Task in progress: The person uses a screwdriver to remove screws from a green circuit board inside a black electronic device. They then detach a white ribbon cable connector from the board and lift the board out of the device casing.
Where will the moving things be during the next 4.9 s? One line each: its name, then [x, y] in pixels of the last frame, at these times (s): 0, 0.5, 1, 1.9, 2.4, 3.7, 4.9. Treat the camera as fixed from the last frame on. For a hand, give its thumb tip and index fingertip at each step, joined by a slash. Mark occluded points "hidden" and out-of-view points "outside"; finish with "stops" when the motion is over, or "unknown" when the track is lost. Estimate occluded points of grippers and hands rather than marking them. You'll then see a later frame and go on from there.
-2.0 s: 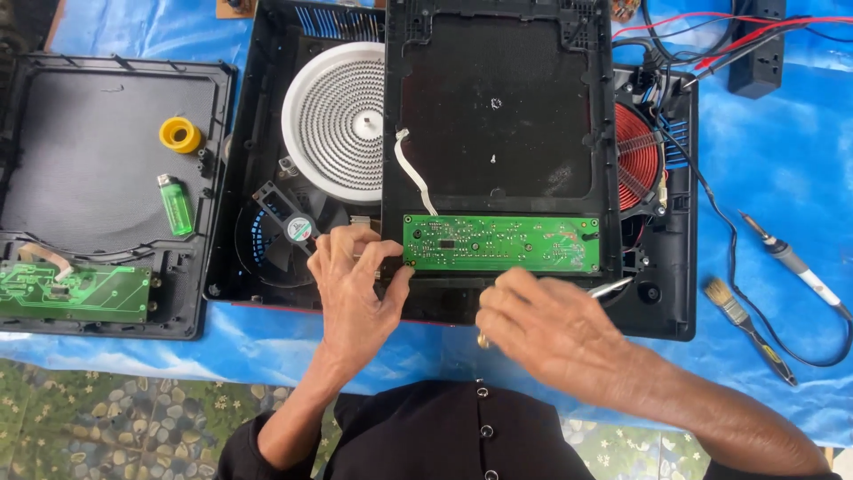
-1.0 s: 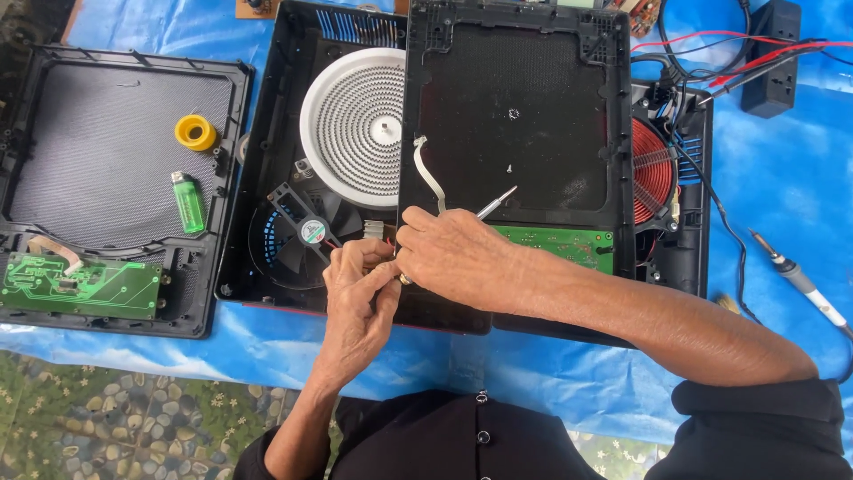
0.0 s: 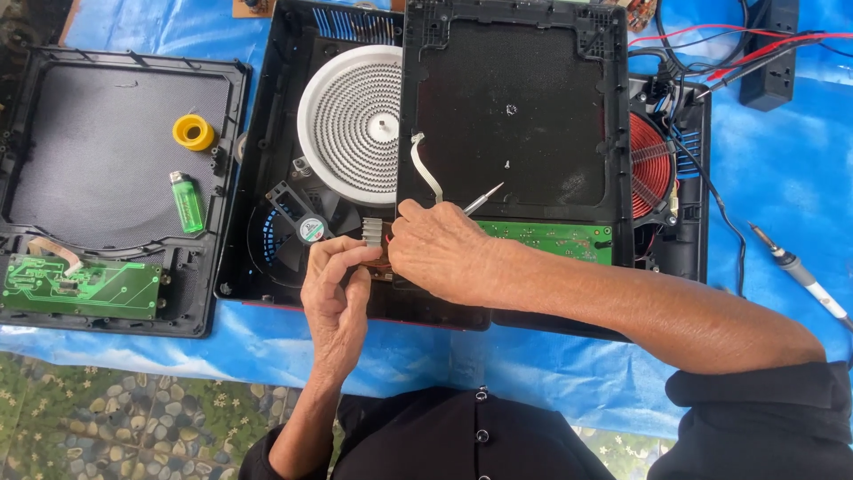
clear tester screwdriver with brass cap: [468, 211] [470, 213] [480, 213] [429, 266] [486, 273] [469, 284] hidden
left hand: [362, 266]/[379, 248] [364, 269]/[381, 251] [363, 269]/[381, 254] [374, 273]/[390, 263] [415, 277]/[420, 265] [412, 277]/[422, 271] [405, 269]/[419, 272]
right hand: [429, 263]/[424, 253] [416, 258]/[420, 257] [418, 261]/[422, 260] [426, 268]/[433, 257] [461, 292]/[451, 273] [443, 296]/[436, 286] [425, 284]/[410, 276]

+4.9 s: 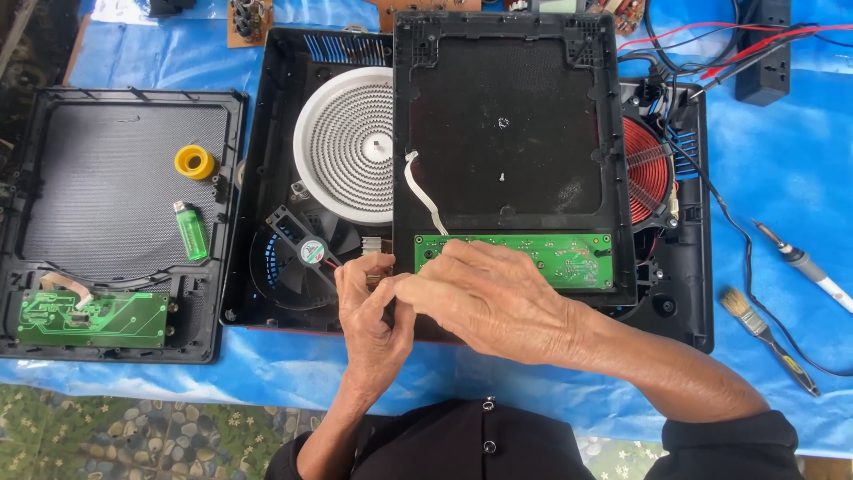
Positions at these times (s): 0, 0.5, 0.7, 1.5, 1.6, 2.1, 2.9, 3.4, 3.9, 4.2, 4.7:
clear tester screwdriver with brass cap: hidden hidden hidden hidden hidden hidden hidden hidden hidden [410, 302] [389, 315]
right hand: [419, 303]/[402, 296] [425, 301]/[406, 292] [428, 295]/[405, 290] [426, 305]/[412, 291] [418, 305]/[413, 284] [435, 305]/[400, 295] [434, 304]/[384, 313] [393, 319]/[419, 314] [395, 311]/[412, 296] [417, 310]/[422, 309] [412, 294]/[402, 308]

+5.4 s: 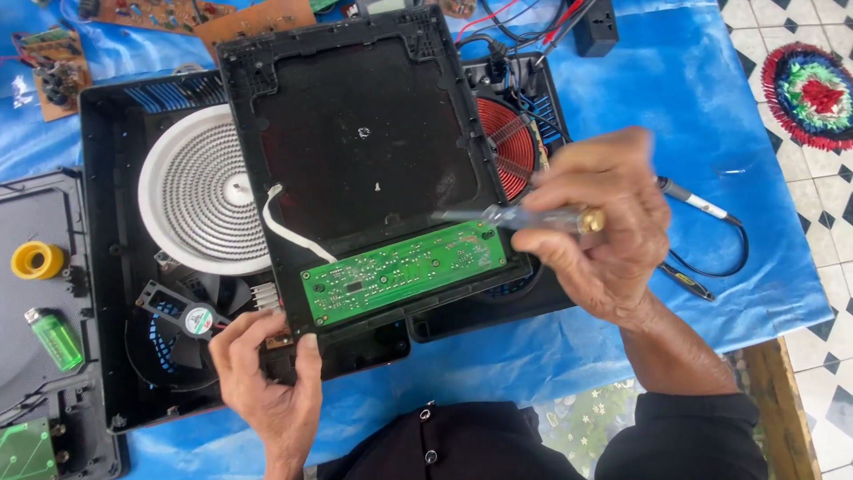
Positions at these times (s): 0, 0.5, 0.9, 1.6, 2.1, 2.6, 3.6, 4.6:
clear tester screwdriver with brass cap: [522, 219] [539, 197] [498, 186] [461, 157] [474, 156] [523, 195] [505, 206] [492, 212]
left hand: [307, 333]/[282, 324] [349, 340]/[346, 321] [488, 342]/[459, 270] [477, 330]/[456, 265] [467, 339]/[461, 309] [478, 319]/[450, 269] [468, 315]/[449, 270] [468, 314]/[449, 270]
right hand: [520, 236]/[540, 199] [533, 208]/[544, 189] [494, 176]/[478, 182] [379, 194]/[383, 186] [394, 182]/[397, 180] [498, 204]/[501, 217] [487, 214]/[491, 222] [484, 214]/[486, 217]

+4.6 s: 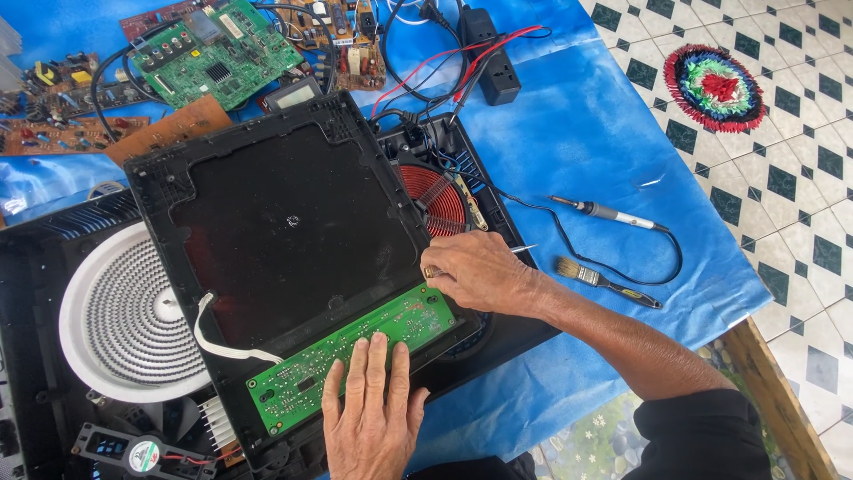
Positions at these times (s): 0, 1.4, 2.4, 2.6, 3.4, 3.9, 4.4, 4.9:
clear tester screwdriver with brass cap: [437, 271] [444, 279] [514, 250] [512, 249] [515, 244] [508, 239] [515, 240] [506, 236]
left hand: [427, 386]/[402, 345] [440, 376]/[405, 323] [435, 360]/[411, 315] stops

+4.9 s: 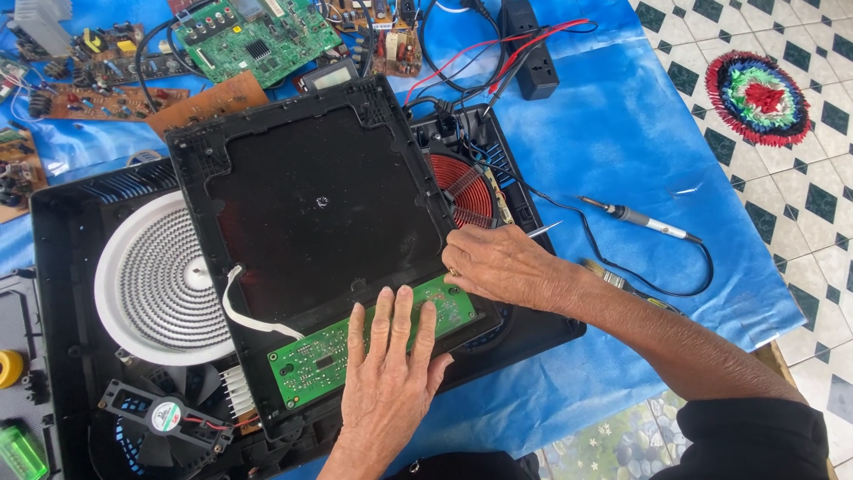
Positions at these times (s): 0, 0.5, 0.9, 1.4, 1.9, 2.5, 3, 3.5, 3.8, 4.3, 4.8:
clear tester screwdriver with brass cap: [532, 233] [536, 235] [540, 237] [541, 241] [459, 322] [487, 277] [458, 319] [455, 317] [454, 343] [433, 362] hidden
left hand: [450, 352]/[429, 304] [448, 352]/[428, 306] [449, 353]/[429, 306] [406, 357]/[379, 324] [418, 343]/[384, 305] [419, 343]/[386, 302] [421, 342]/[386, 302] [419, 344]/[385, 302] [420, 342]/[384, 302] [411, 336]/[385, 302] [419, 341]/[382, 301]
right hand: [446, 274]/[459, 258] [452, 273]/[458, 265] [457, 270]/[459, 270] [449, 276]/[463, 266] [452, 343]/[430, 310] [474, 297]/[457, 271] [450, 342]/[433, 322] [445, 341]/[426, 323] [442, 359]/[427, 352] [422, 353]/[414, 368] [409, 343]/[397, 329]

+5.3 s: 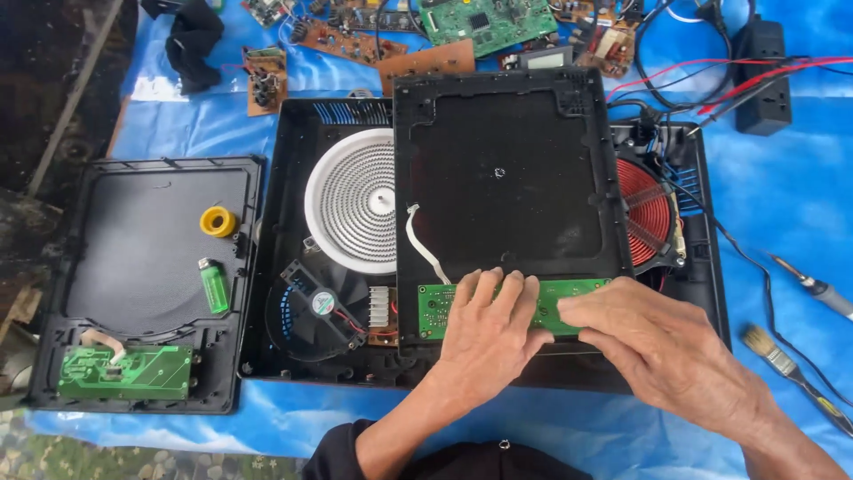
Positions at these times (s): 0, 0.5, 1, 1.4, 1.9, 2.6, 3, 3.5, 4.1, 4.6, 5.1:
clear tester screwdriver with brass cap: hidden hidden [712, 309] [696, 295] [692, 294] [685, 284] [666, 279] [667, 282] [674, 282] [683, 285] [675, 286]
left hand: [548, 334]/[530, 282] [540, 311]/[528, 279] [567, 329]/[558, 281] [578, 326]/[583, 282] [580, 327]/[585, 283] [581, 328]/[585, 283] [583, 328]/[585, 283] [582, 329]/[585, 283] [580, 329]/[583, 283] [582, 329]/[584, 283] [588, 328]/[589, 283]
right hand: [584, 338]/[565, 311] [556, 346]/[544, 325] [688, 319]/[710, 290] [683, 305]/[697, 277] [678, 302]/[689, 275] [660, 287]/[675, 266] [655, 279]/[667, 259] [652, 284]/[664, 258] [678, 295]/[664, 249] [693, 298]/[673, 262] [667, 294]/[670, 264]

